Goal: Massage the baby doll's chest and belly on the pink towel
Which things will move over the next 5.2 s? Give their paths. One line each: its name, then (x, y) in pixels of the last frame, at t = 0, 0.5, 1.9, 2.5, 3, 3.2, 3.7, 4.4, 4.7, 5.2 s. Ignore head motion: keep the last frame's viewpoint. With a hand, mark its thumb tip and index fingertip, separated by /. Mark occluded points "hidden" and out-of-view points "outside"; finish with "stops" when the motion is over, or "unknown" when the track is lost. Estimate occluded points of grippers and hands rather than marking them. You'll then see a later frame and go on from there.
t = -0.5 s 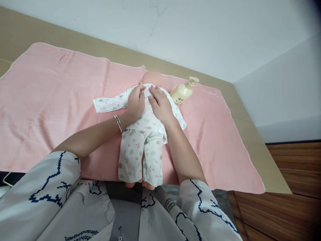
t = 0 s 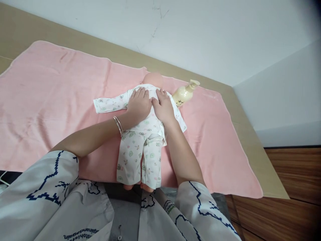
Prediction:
left hand: (149, 100)/(148, 91) (147, 99)/(145, 91) (147, 99)/(143, 105) (149, 99)/(142, 96) (147, 103)/(144, 102) (147, 106)/(146, 105) (148, 98)/(142, 98) (149, 100)/(143, 97) (150, 105)/(147, 102) (146, 94)/(143, 93)
right hand: (153, 98)/(155, 90) (153, 101)/(154, 95) (153, 97)/(152, 103) (153, 100)/(153, 102) (153, 99)/(152, 97) (154, 99)/(152, 96) (152, 102)/(153, 103) (153, 102)/(154, 104) (155, 98)/(153, 98) (152, 101)/(151, 98)

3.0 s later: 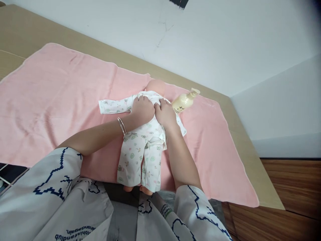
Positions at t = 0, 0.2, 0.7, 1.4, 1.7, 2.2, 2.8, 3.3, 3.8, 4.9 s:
baby doll in white patterned pajamas: (148, 127) (148, 128) (145, 126) (147, 127) (148, 127) (142, 126) (145, 126) (142, 125) (145, 123) (146, 122)
left hand: (151, 107)/(148, 106) (150, 110)/(149, 109) (152, 102)/(146, 101) (152, 104)/(147, 101) (154, 109)/(150, 106) (150, 98)/(147, 98) (152, 105)/(150, 98) (151, 99)/(148, 95) (153, 102)/(150, 104) (150, 98)/(149, 95)
right hand: (157, 103)/(155, 102) (157, 103)/(156, 100) (155, 106)/(156, 107) (156, 106)/(157, 108) (158, 103)/(156, 103) (155, 105)/(154, 102) (156, 102)/(157, 96) stops

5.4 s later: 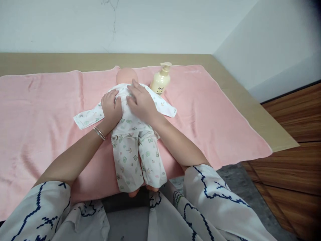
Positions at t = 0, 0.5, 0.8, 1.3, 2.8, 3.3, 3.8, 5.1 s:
left hand: (118, 97)/(121, 92) (120, 98)/(122, 91) (143, 105)/(143, 96) (143, 49)/(158, 60) (90, 73)/(128, 74) (166, 177)/(185, 105) (167, 140)/(165, 102) (124, 100)/(122, 93)
right hand: (129, 98)/(125, 87) (128, 98)/(125, 89) (157, 76)/(149, 55) (165, 78)/(162, 62) (107, 129)/(103, 94) unknown

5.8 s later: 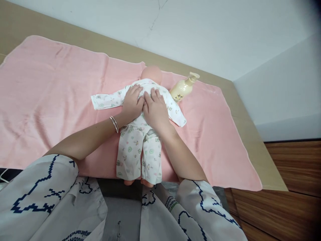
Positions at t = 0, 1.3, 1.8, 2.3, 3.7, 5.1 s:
left hand: (143, 93)/(145, 88) (148, 98)/(149, 94) (147, 94)/(145, 90) (146, 94)/(144, 89) (148, 98)/(143, 94) (147, 96)/(146, 87)
right hand: (144, 101)/(144, 92) (152, 94)/(152, 90) (155, 93)/(153, 91) (153, 97)/(154, 100) (152, 95)/(153, 95) (151, 95)/(153, 87)

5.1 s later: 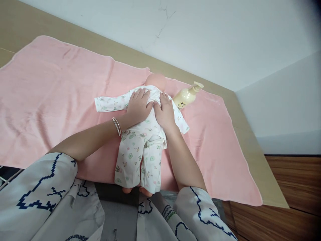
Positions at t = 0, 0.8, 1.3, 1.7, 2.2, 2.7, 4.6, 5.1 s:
left hand: (150, 101)/(150, 93) (150, 100)/(149, 94) (152, 106)/(150, 100) (150, 98)/(147, 98) (154, 104)/(148, 101) (153, 103)/(148, 101) (146, 98)/(146, 94) (148, 100)/(149, 98)
right hand: (155, 101)/(157, 92) (155, 103)/(153, 101) (159, 99)/(156, 97) (155, 105)/(152, 109) (160, 99)/(155, 102) (157, 100)/(153, 104) (158, 105)/(154, 99) (158, 102)/(157, 96)

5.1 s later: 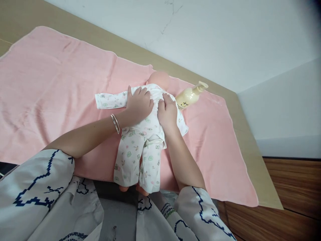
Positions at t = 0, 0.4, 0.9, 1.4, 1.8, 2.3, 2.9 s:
left hand: (150, 99)/(151, 97) (151, 97)/(151, 94) (152, 101)/(154, 97) (154, 105)/(155, 101) (147, 96)/(149, 97) (150, 97)/(151, 94) (149, 94)/(150, 89)
right hand: (161, 101)/(160, 94) (160, 101)/(158, 94) (160, 101)/(159, 94) (159, 100)/(157, 98) (156, 104)/(154, 106) (156, 103)/(154, 103) (167, 97)/(169, 85)

